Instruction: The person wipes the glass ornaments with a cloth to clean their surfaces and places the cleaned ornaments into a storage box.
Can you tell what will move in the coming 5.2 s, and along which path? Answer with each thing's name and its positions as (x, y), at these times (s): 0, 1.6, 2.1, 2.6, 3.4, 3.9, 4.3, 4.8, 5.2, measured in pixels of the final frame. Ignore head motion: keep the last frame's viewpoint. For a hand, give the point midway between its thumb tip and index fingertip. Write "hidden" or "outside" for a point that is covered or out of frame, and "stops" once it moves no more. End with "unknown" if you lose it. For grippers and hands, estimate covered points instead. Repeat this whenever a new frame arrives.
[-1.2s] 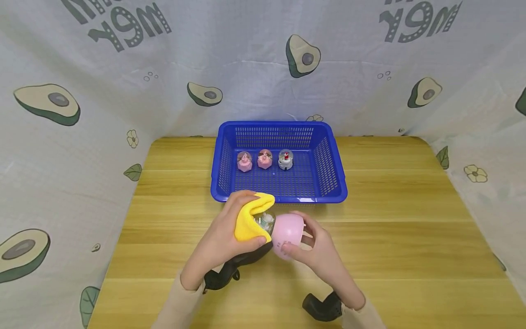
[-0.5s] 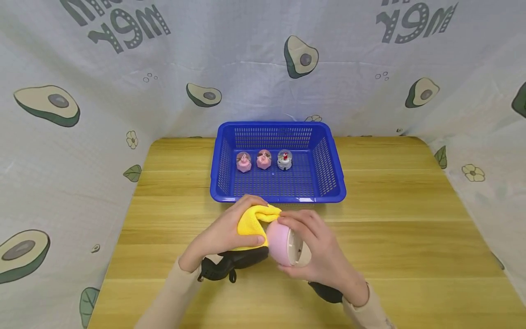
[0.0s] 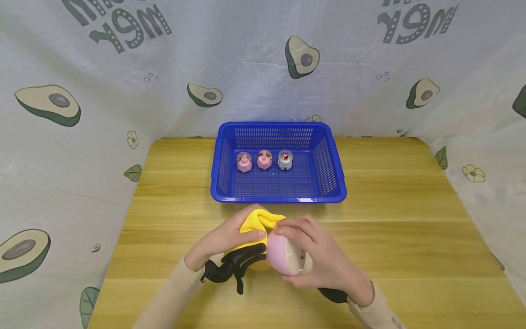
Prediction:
large glass snow globe with pink base: (277, 249) (282, 239) (284, 240) (278, 216) (281, 215) (280, 234) (281, 248) (279, 249) (283, 225)
yellow cloth with black trim: (253, 238) (256, 240) (259, 244) (250, 226) (253, 218) (254, 234) (252, 237) (251, 240) (262, 230)
left hand: (279, 229) (281, 228) (263, 220) (250, 209) (268, 218) (277, 222) (277, 223) (275, 225) (279, 223)
right hand: (288, 257) (296, 240) (306, 243) (303, 225) (301, 220) (295, 237) (289, 255) (291, 252) (297, 226)

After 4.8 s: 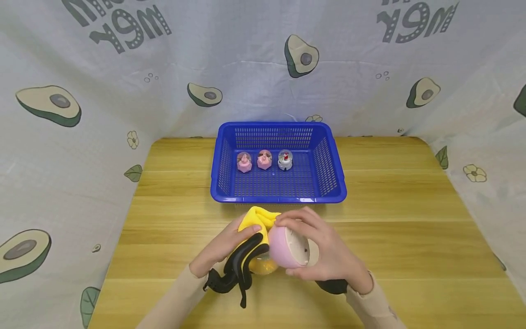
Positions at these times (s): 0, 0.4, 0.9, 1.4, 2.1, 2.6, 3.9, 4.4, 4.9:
large glass snow globe with pink base: (279, 248) (282, 225) (287, 216) (280, 210) (279, 204) (293, 205) (279, 213) (282, 220) (282, 222)
yellow cloth with black trim: (251, 239) (261, 229) (260, 220) (248, 214) (240, 210) (228, 210) (246, 219) (254, 220) (253, 222)
left hand: (274, 225) (279, 222) (276, 226) (256, 213) (246, 210) (225, 214) (256, 211) (273, 218) (275, 214)
right hand: (290, 251) (296, 225) (310, 207) (310, 207) (306, 205) (306, 216) (297, 213) (300, 218) (293, 223)

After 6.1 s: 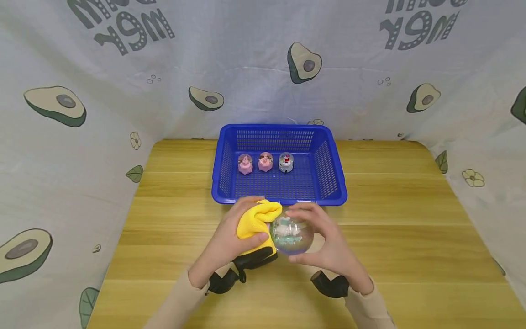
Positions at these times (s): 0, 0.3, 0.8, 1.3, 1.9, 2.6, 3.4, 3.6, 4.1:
large glass snow globe with pink base: (287, 231) (291, 222) (288, 220) (283, 216) (274, 210) (281, 223) (282, 226) (281, 228) (278, 244)
yellow cloth with black trim: (257, 233) (263, 226) (261, 233) (250, 226) (245, 226) (250, 229) (252, 231) (249, 233) (248, 235)
left hand: (278, 222) (285, 235) (282, 244) (263, 220) (256, 214) (265, 220) (276, 223) stops
right hand: (298, 238) (305, 223) (305, 214) (303, 215) (296, 223) (301, 228) (295, 225) (292, 230) (286, 255)

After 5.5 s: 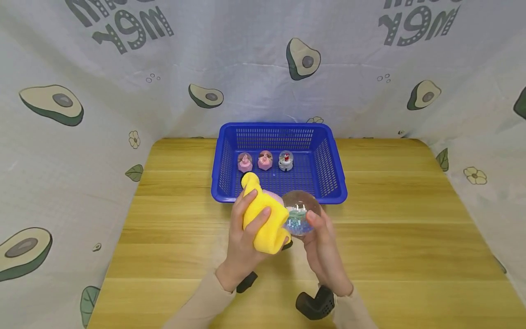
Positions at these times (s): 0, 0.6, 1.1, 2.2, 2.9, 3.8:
large glass snow globe with pink base: (293, 213) (284, 219) hidden (279, 214) (284, 215) (307, 184)
yellow cloth with black trim: (264, 218) (257, 226) (250, 224) (243, 219) (257, 236) (245, 233)
left hand: (287, 226) (274, 234) (265, 227) (255, 206) (267, 215) (247, 218)

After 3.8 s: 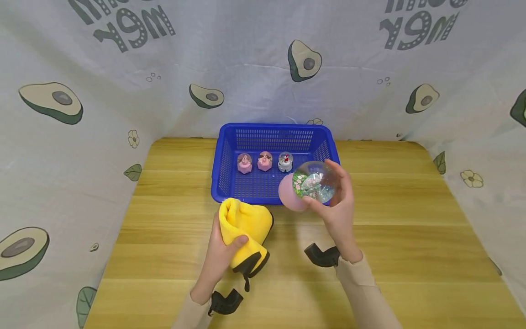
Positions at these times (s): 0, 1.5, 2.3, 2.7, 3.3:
large glass snow globe with pink base: (308, 186) (313, 173) (309, 174) stops
yellow cloth with black trim: (246, 234) (140, 248) (163, 255) (188, 256) hidden
left hand: (247, 219) (138, 235) (167, 239) (212, 242) unknown
right hand: (326, 180) (326, 164) (321, 165) stops

